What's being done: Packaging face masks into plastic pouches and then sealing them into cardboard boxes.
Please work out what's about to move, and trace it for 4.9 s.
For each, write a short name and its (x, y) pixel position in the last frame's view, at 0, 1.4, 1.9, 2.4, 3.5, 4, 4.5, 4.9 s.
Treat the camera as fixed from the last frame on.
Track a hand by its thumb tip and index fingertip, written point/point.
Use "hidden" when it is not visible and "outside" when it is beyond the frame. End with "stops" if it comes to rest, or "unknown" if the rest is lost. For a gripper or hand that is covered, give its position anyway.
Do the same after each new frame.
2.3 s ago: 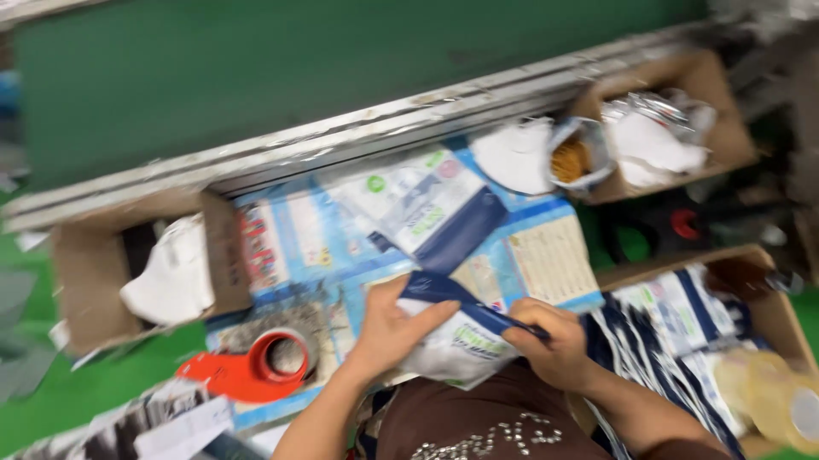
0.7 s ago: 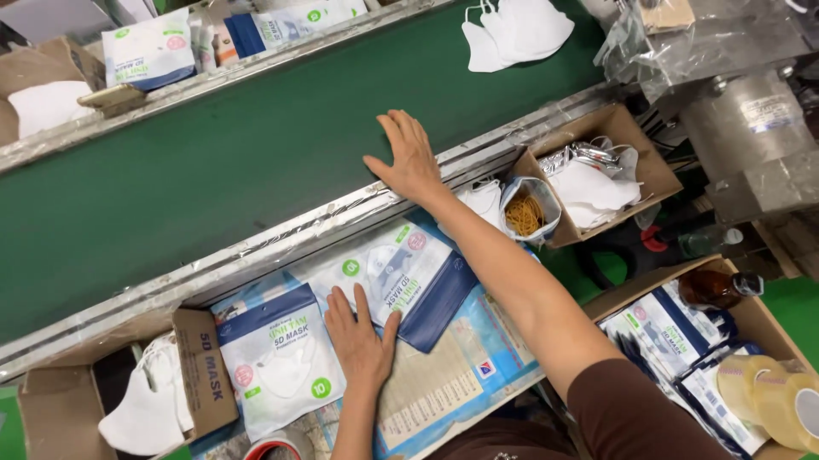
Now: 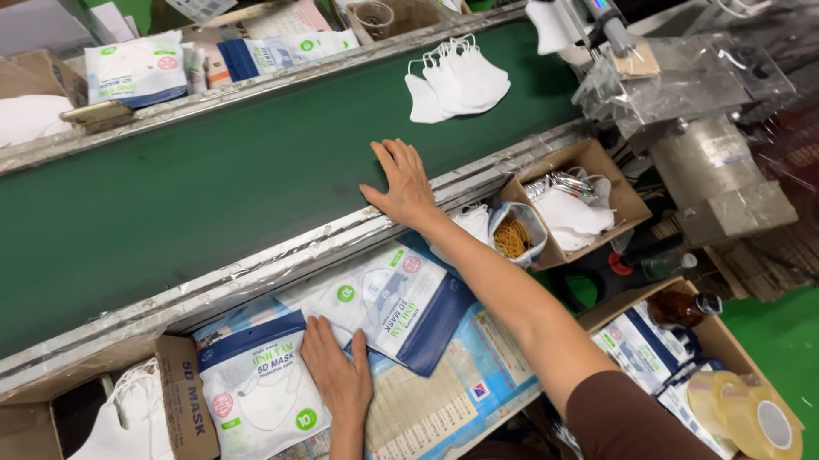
stack of white face masks: (457, 83) (465, 380) (463, 425) (449, 411) (491, 327) (488, 329) (488, 333) (457, 329)
right hand: (364, 190)/(374, 143) (454, 405)/(433, 349) (449, 423)/(425, 398) (482, 441)/(463, 398) (474, 344)/(462, 331) (468, 348)/(456, 334) (472, 348)/(465, 322) (442, 349)/(434, 329)

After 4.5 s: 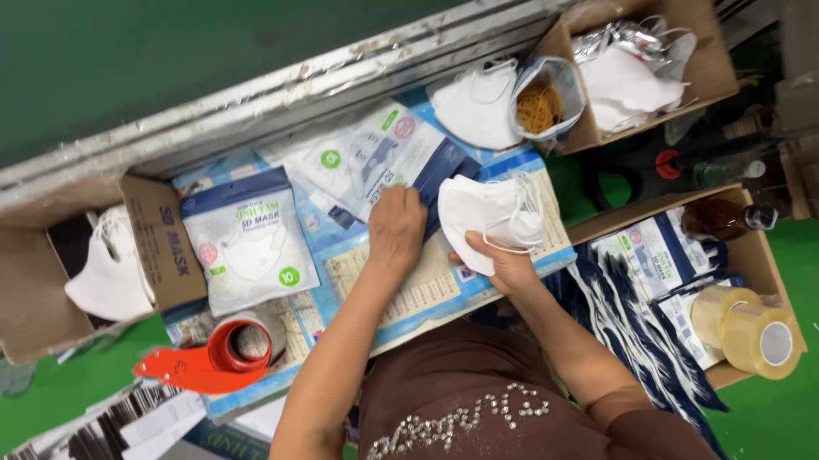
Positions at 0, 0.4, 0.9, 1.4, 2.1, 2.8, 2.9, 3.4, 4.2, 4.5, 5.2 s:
blue and white mask pouch: (394, 164) (400, 171) (370, 209) (365, 211) (420, 259) (443, 290) (438, 297) (464, 293) (360, 285) (258, 193) (245, 218)
stack of white face masks: (486, 220) (442, 211) (451, 218) (445, 252) (455, 293) hidden hidden hidden hidden hidden hidden
left hand: (417, 206)/(415, 203) (406, 224)/(401, 212) (408, 248)/(404, 237) (377, 241)/(373, 238) (453, 297)/(440, 281) (442, 293)/(436, 267) (430, 285)/(429, 272) (452, 292)/(439, 296) (344, 272)/(328, 257) (259, 199)/(195, 177) (292, 157)/(228, 114)
right hand: (469, 234)/(468, 207) (436, 230)/(431, 209) (439, 239)/(435, 218) (446, 268)/(450, 233) (439, 281)/(441, 245) (460, 290)/(451, 278) (475, 279)/(468, 239) (462, 295)/(464, 298) (412, 254)/(421, 254) (310, 52)/outside (381, 34)/outside

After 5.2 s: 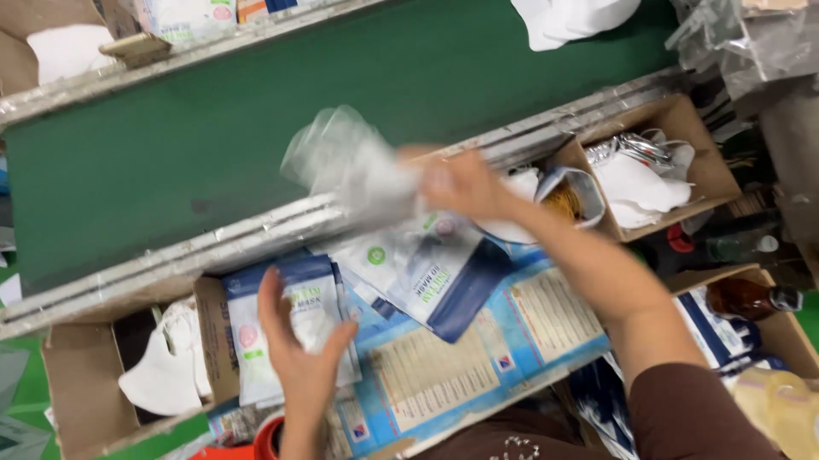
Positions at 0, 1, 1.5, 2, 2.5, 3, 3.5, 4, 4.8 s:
blue and white mask pouch: (435, 271) (435, 271) (435, 271) (435, 271) (429, 267) (425, 267) (432, 262) (451, 310) (543, 405)
stack of white face masks: (358, 169) (461, 437) outside outside (551, 303) (555, 311) (534, 338) (542, 429) hidden
left hand: (348, 307)/(292, 271) (478, 446)/(458, 403) outside/(467, 438) (480, 447)/(477, 404) (474, 323)/(471, 298) (462, 301)/(463, 295) (461, 307)/(459, 310) (535, 403)/(505, 376) (538, 449)/(528, 422)
right hand: (425, 193)/(407, 158) (471, 426)/(467, 392) (491, 433)/(475, 398) (490, 429)/(472, 387) (522, 310)/(508, 296) (516, 322)/(510, 298) (505, 333)/(495, 312) (513, 388)/(522, 340) (572, 415)/(558, 371)

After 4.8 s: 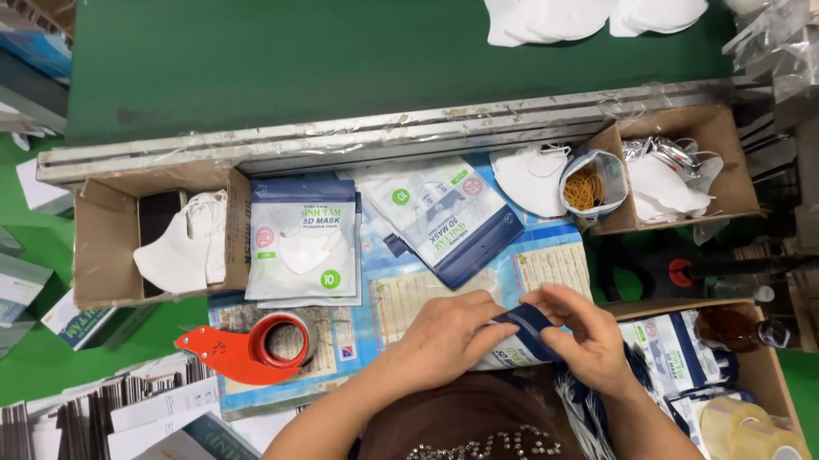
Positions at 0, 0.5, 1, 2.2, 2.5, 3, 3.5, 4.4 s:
blue and white mask pouch: (518, 339) (495, 338) (477, 317) (293, 240) stops
stack of white face masks: (544, 20) (544, 20) (544, 20) (348, 144) (430, 271) (439, 316) (470, 344) (534, 275)
left hand: (510, 337)/(506, 318) (507, 327)/(495, 327) (456, 303)/(433, 272) (350, 225)/(317, 178) (426, 303)/(420, 272) (437, 356)/(434, 329) (454, 370)/(463, 349) (461, 252)/(462, 240)
right hand: (545, 328)/(543, 290) (507, 333)/(509, 329) (532, 313)/(527, 313) (421, 186)/(409, 156) (441, 318)/(441, 251) (460, 357)/(457, 314) (463, 348)/(464, 298) (500, 293)/(498, 270)

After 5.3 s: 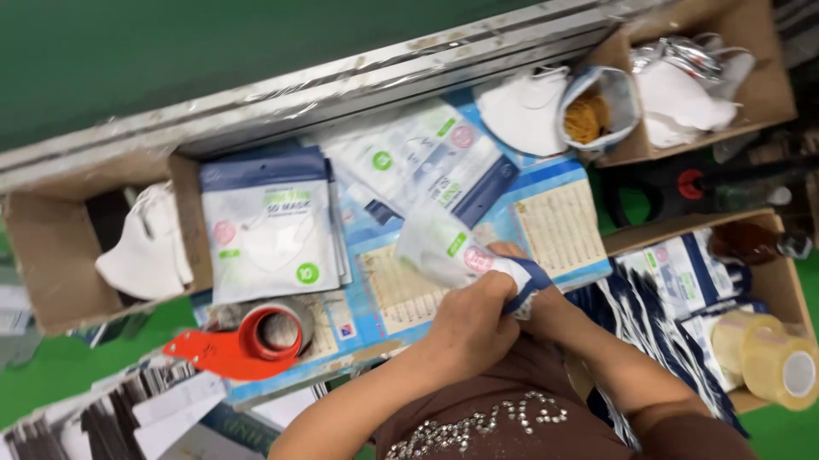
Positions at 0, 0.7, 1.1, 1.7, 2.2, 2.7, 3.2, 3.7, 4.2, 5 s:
blue and white mask pouch: (467, 258) (473, 301) (486, 295) (450, 271) (284, 215) (273, 220) stops
stack of white face masks: hidden hidden hidden hidden hidden outside outside (446, 229) (469, 300) (584, 219)
left hand: (506, 308)/(510, 284) (483, 281)/(485, 262) (493, 290)/(488, 284) (417, 237)/(403, 230) (275, 214)/(215, 193) (388, 241)/(381, 223) (413, 240)/(406, 223) (433, 252)/(423, 219) (413, 350)/(436, 286) (471, 237)/(474, 217)
right hand: (484, 293)/(484, 259) (516, 275)/(507, 248) (489, 300)/(481, 287) (521, 281)/(511, 271) (453, 305)/(444, 283) (405, 114)/(411, 25) outside (478, 278)/(460, 202) (480, 309)/(476, 273) (528, 240)/(515, 223)

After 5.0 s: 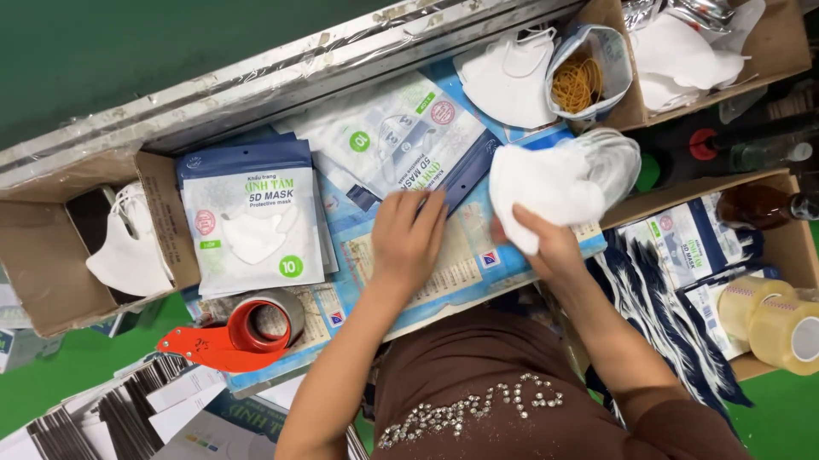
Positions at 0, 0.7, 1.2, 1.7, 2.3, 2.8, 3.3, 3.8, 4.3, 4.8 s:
blue and white mask pouch: (420, 147) (403, 151) (427, 181) (453, 262) (469, 282) (461, 272) (353, 225) (254, 195) (434, 277) (391, 244)
stack of white face masks: (559, 185) (508, 151) (544, 193) hidden hidden hidden hidden hidden hidden hidden
left hand: (442, 212)/(442, 191) (445, 182)/(444, 166) (465, 227)/(451, 211) (501, 297)/(490, 272) (468, 264)/(465, 255) (436, 245)/(430, 242) (299, 224)/(236, 195) (210, 211)/(190, 204) (387, 337)/(331, 261) (310, 306)/(328, 271)
right hand: (507, 211)/(495, 194) (479, 182)/(477, 154) (483, 233)/(480, 209) (474, 259)/(470, 251) (479, 268)/(478, 261) (493, 289)/(492, 279) (422, 185)/(420, 202) (235, 216)/(254, 173) (452, 258)/(437, 217) (426, 254)/(382, 210)

